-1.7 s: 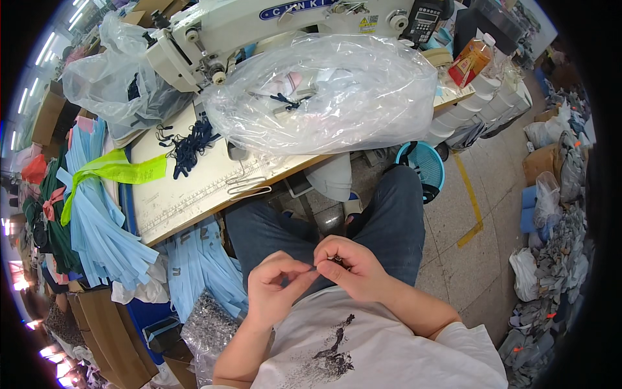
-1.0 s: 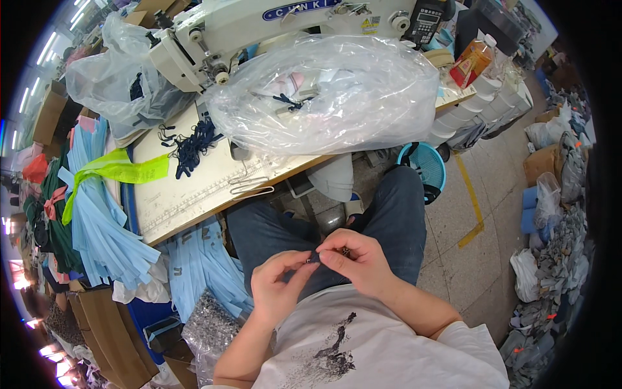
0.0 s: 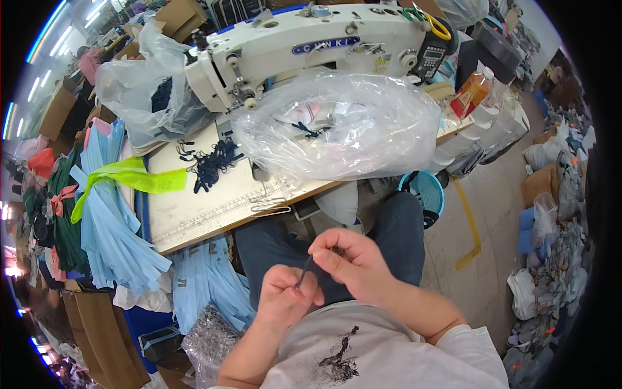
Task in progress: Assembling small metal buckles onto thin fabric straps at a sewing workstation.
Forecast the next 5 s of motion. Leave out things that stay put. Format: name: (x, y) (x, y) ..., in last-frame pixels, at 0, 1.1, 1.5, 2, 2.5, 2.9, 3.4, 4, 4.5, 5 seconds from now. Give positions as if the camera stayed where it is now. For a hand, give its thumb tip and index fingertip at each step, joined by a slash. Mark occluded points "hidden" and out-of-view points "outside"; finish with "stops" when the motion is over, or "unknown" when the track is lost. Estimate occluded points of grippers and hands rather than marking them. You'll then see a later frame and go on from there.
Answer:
navy cord pull strap: hidden (186, 187) (181, 189) (262, 250) (318, 280) (319, 278) (301, 284) (316, 276) (321, 274) (321, 274)
small metal buckle: hidden (317, 282) (323, 277) (325, 275) (332, 275) (331, 273) (328, 276) (322, 273) stops
handful of metal buckles: hidden (342, 292) (342, 283) (342, 272) (350, 270) (353, 269) (351, 273) stops
left hand: (291, 290)/(293, 275) (188, 195)/(183, 193) (174, 189)/(174, 187) (256, 256)/(251, 251) (315, 285)/(311, 277) (314, 285)/(315, 276) (315, 284)/(308, 271) (314, 282)/(310, 277) (317, 279)/(315, 274) (316, 279)/(315, 273)
right hand: (321, 250)/(314, 248) (321, 278)/(308, 279) (328, 273)/(317, 276) (333, 277)/(321, 270) (333, 284)/(335, 273) (331, 283)/(335, 271) (327, 287)/(332, 275) (327, 280)/(326, 268) stops

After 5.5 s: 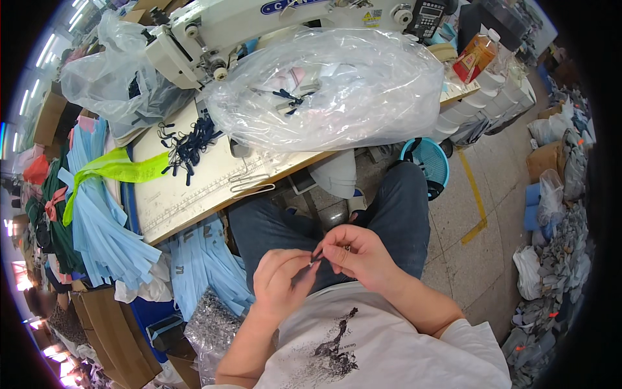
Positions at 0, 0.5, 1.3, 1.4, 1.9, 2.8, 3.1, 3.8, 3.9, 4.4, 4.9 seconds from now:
navy cord pull strap: (317, 257) (320, 257) (314, 256) (317, 256) (313, 255) (320, 250) (327, 249) (319, 254) (318, 254) (304, 265) (296, 270)
small metal buckle: (311, 264) hidden hidden hidden hidden (312, 263) (316, 255) (308, 268) (308, 269) (293, 275) (284, 284)
left hand: (314, 264)/(308, 258) (315, 277)/(311, 262) (310, 261)/(306, 258) (311, 262)/(307, 257) (309, 263)/(304, 254) (312, 270)/(308, 260) (317, 270)/(314, 256) (312, 267)/(309, 261) (311, 271)/(307, 263) (298, 284)/(295, 271) (276, 289)/(281, 277)
right hand: (325, 254)/(321, 252) (328, 257)/(323, 250) (325, 259)/(324, 250) (328, 260)/(325, 254) (322, 257)/(319, 253) (337, 234)/(332, 237) (339, 238)/(334, 241) (334, 240)/(330, 242) (333, 240)/(329, 243) (319, 246)/(316, 253) (315, 254)/(312, 258)

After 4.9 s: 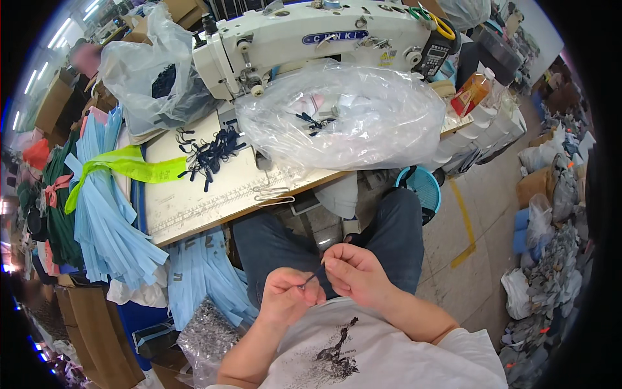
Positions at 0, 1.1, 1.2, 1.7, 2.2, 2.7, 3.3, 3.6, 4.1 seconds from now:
navy cord pull strap: (184, 173) (181, 177) (188, 186) (316, 259) (327, 266) (333, 271) (333, 271) (335, 267) (338, 265)
small metal buckle: hidden hidden hidden (336, 269) (335, 271) (333, 274) (330, 271) (328, 270) (320, 277)
handful of metal buckles: hidden (349, 288) hidden hidden hidden hidden (357, 270) (358, 273) (361, 262)
left hand: (294, 292)/(301, 280) (186, 197)/(186, 193) (191, 201)/(190, 192) (309, 269)/(309, 254) (313, 273)/(315, 266) (316, 278)/(319, 273) (318, 277)/(320, 272) (321, 277)/(321, 269) (326, 280)/(321, 271)
right hand: (330, 261)/(326, 266) (327, 272)/(315, 275) (328, 272)/(315, 275) (343, 265)/(326, 264) (342, 265)/(330, 263) (342, 270)/(331, 268) (337, 273)/(332, 265) (334, 273)/(331, 264) (342, 265)/(346, 257)

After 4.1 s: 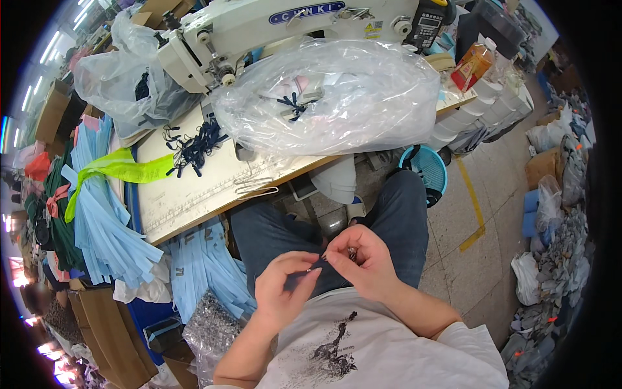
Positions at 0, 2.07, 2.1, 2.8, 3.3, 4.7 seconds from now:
navy cord pull strap: (319, 262) (317, 261) (317, 261) (304, 260) (310, 258) hidden
small metal buckle: (309, 270) (308, 265) (308, 265) (293, 268) (298, 265) hidden
handful of metal buckles: (353, 254) hidden hidden hidden hidden (336, 283)
left hand: (316, 273)/(310, 264) (301, 268)/(307, 254) (300, 267)/(306, 253) (286, 274)/(293, 261) (299, 273)/(293, 260) (166, 182)/(164, 179)
right hand: (332, 258)/(336, 249) (335, 247)/(329, 251) (335, 247)/(329, 251) (323, 246)/(319, 250) (326, 245)/(320, 246) (322, 267)/(318, 279)

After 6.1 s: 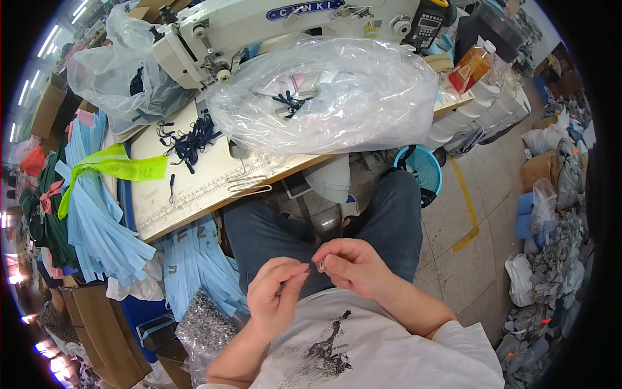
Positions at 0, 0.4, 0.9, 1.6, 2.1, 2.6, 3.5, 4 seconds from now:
small metal buckle: (321, 265) (317, 268) (315, 263) (316, 265) hidden hidden hidden (303, 263)
left hand: (299, 273)/(302, 267) (303, 275)/(304, 269) (305, 271)/(306, 266) (309, 275)/(308, 265) (311, 286)/(312, 272) (310, 270)/(311, 263) (307, 267)/(306, 258) (304, 270)/(300, 255)
right hand: (328, 259)/(315, 258) (325, 267)/(317, 262) (320, 271)/(317, 258) (324, 266)/(317, 263) (325, 258)/(323, 246) (328, 263)/(330, 248) (322, 266)/(319, 255) (320, 267)/(320, 261)

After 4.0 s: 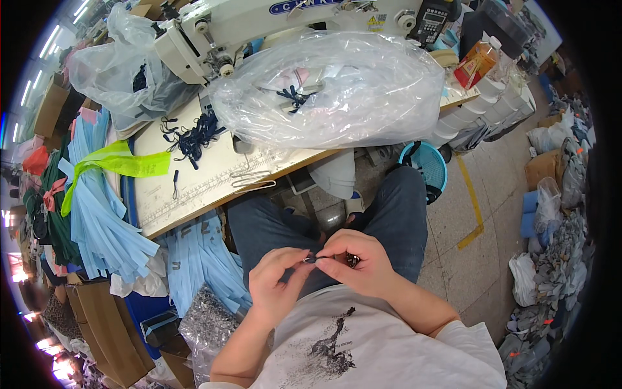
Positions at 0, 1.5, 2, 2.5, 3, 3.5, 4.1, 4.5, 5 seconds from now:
navy cord pull strap: (312, 258) (307, 80) hidden hidden hidden hidden hidden hidden hidden
navy cord pull strap: (176, 182) (176, 182) (169, 184) (255, 243) (301, 260) (307, 253) (314, 260) (306, 261) (311, 263)
handful of metal buckles: (352, 260) hidden (332, 293) (336, 282) hidden hidden hidden (342, 254) (342, 254)
left hand: (307, 266)/(304, 251) (215, 211)/(204, 199) (177, 183)/(174, 178) (257, 243)/(253, 238) (296, 267)/(288, 255) (301, 258)/(304, 241) (309, 265)/(311, 258) (306, 267)/(302, 259) (307, 268)/(304, 266)
right hand: (323, 264)/(324, 257) (349, 114)/(347, 123) (315, 285)/(308, 286) (314, 266)/(298, 273) (331, 251)/(315, 247) (336, 253)/(332, 249) (334, 253)/(326, 247) (325, 262)/(320, 254) (324, 265)/(320, 255)

